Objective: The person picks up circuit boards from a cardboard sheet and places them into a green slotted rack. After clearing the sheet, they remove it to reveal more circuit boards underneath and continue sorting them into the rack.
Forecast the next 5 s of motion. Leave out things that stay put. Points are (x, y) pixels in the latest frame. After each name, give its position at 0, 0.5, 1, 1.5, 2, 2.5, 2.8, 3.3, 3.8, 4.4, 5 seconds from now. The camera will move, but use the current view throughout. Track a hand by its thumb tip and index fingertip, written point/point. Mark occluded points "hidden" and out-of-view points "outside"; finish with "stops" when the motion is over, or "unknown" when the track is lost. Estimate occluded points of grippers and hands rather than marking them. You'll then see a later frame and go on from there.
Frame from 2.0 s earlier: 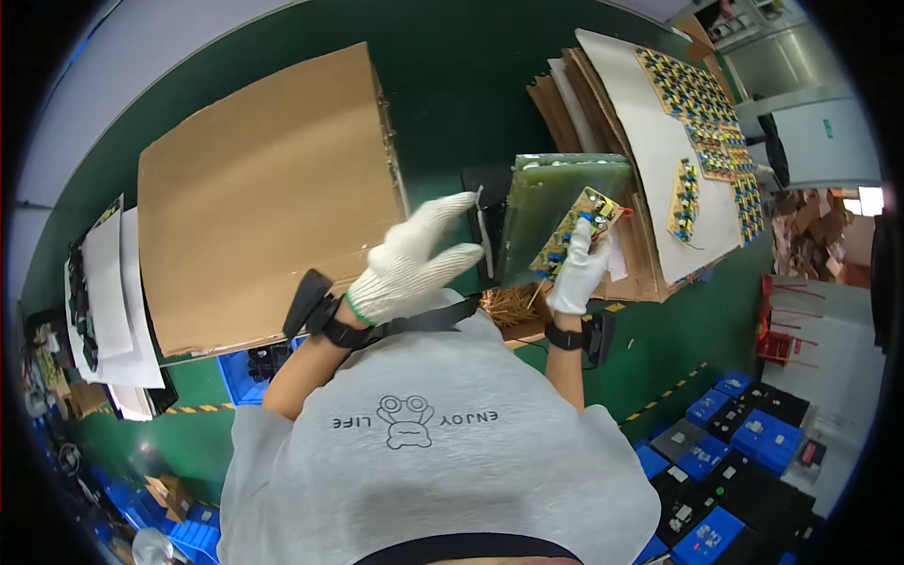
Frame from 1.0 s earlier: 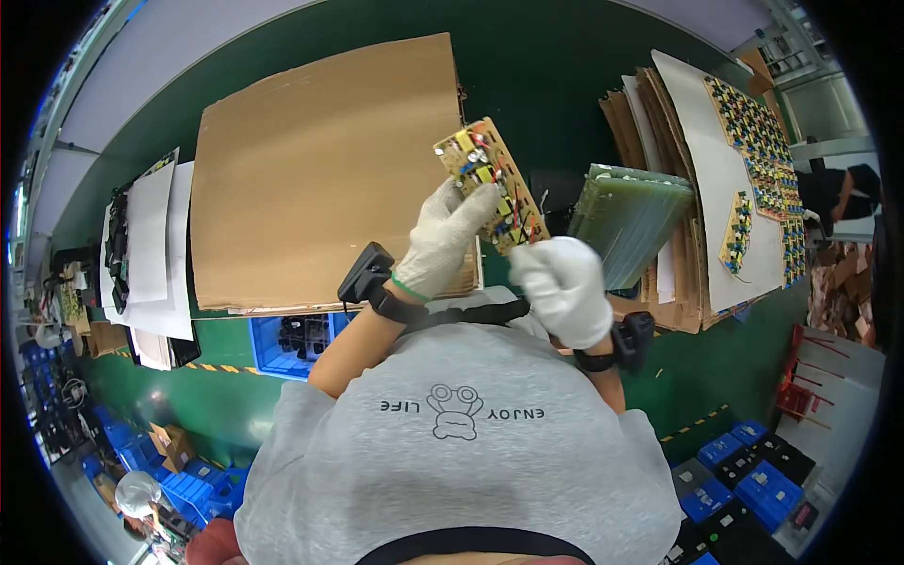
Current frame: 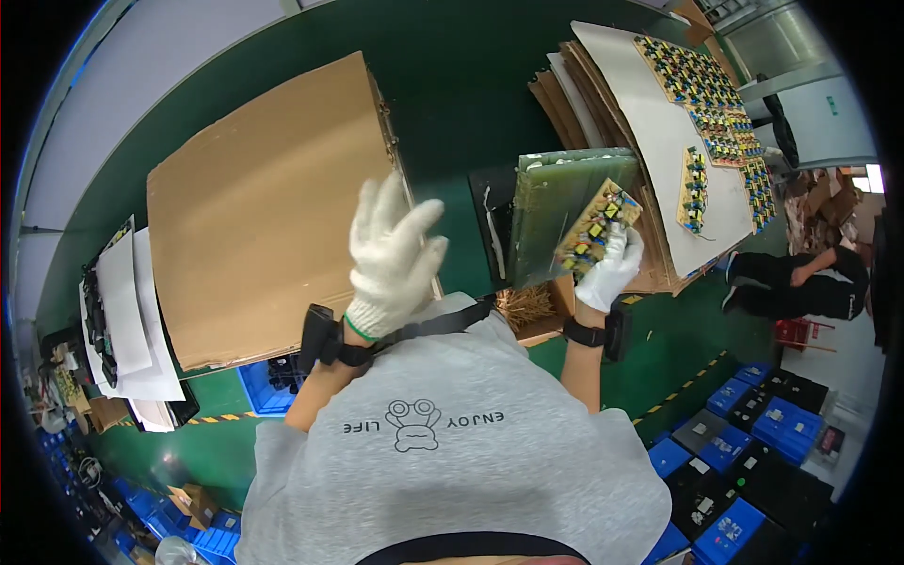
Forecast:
yellow circuit board panel: (597, 227) (601, 212) (604, 211) (617, 211) (401, 234) (267, 242) (236, 206) (231, 227) hidden hidden hidden
left hand: (436, 246)/(439, 209) (409, 232)/(407, 205) unknown
right hand: (618, 230)/(613, 223) (610, 220)/(613, 215) (614, 216)/(616, 205) (630, 216)/(628, 213) (434, 264)/(433, 231) (239, 199)/(258, 192) (239, 142)/(249, 146) (221, 184)/(230, 179) (267, 202)/(278, 186) (238, 267)/(251, 265) (281, 254)/(302, 228)

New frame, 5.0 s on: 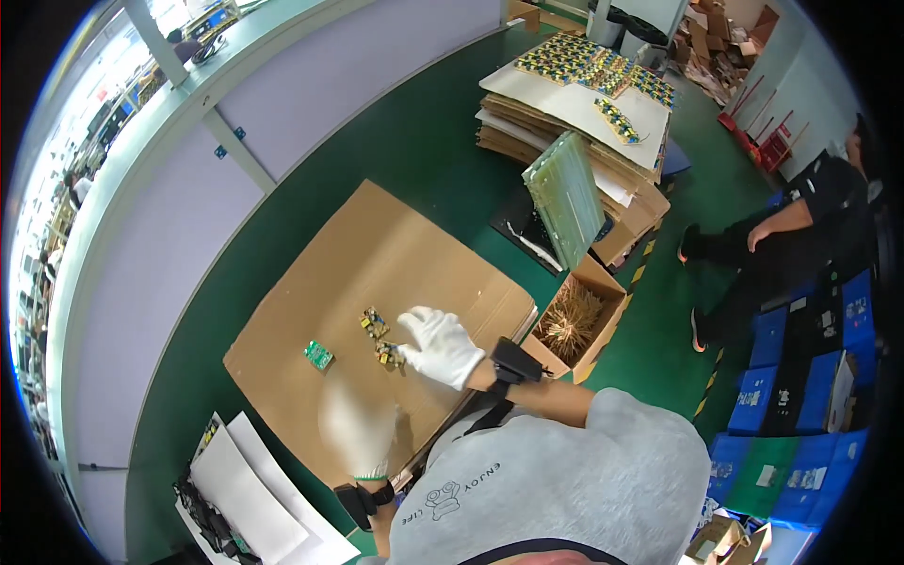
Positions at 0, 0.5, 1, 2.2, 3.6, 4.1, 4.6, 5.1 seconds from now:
yellow circuit board panel: (616, 120) (616, 120) (614, 143) (587, 193) (330, 414) (293, 382) (273, 369) (291, 349)
left hand: (387, 406)/(330, 373) (346, 398)/(327, 390) (437, 313)/(428, 303) (513, 278)/(511, 269) (326, 420)/(335, 396) (280, 385)/(300, 371) (258, 376)/(273, 355) (278, 351)/(297, 343)
right hand: (406, 345)/(410, 317) (625, 117)/(641, 128) (603, 148)/(607, 147) (581, 185)/(586, 190) (337, 282)/(355, 305) (290, 329)/(307, 342) (332, 270)/(341, 262) (295, 315)/(296, 322)

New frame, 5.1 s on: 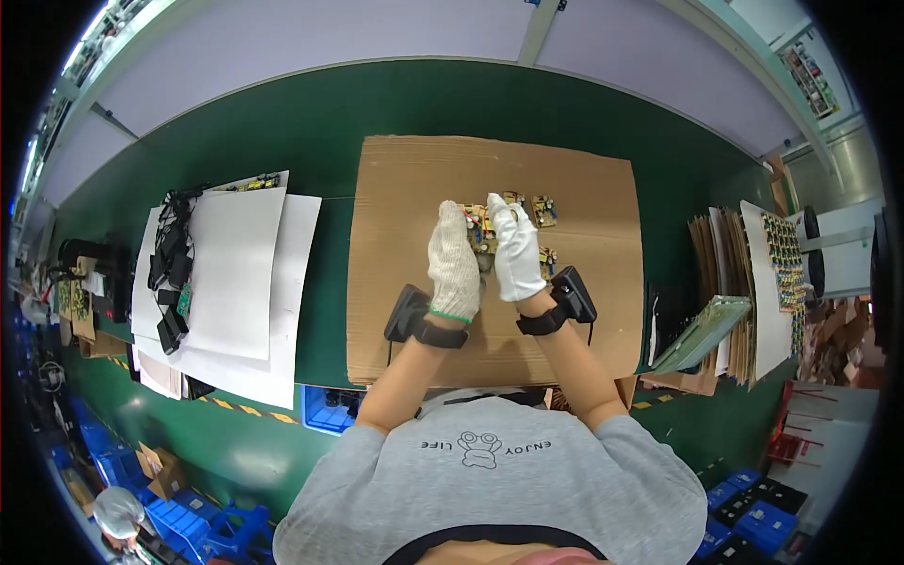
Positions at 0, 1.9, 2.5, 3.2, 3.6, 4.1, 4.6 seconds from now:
small yellow circuit board: (547, 261) (547, 261) (547, 261) (547, 261) (547, 261) (545, 223) (546, 219)
small yellow circuit board: (448, 327) (448, 327) (448, 327) (443, 293) (447, 262) (454, 212) (454, 212)
left hand: (444, 204)/(465, 216) (392, 190)/(381, 178) (411, 187)/(412, 170) (451, 298)/(437, 266) (501, 266)/(481, 213) (520, 255)/(525, 235) (579, 336)/(583, 321)
right hand: (501, 198)/(487, 201) (461, 212)/(468, 172) (470, 194)/(485, 171) (565, 236)/(589, 219) (551, 298)/(572, 285) (567, 339)/(568, 324) (782, 314)/(778, 314)

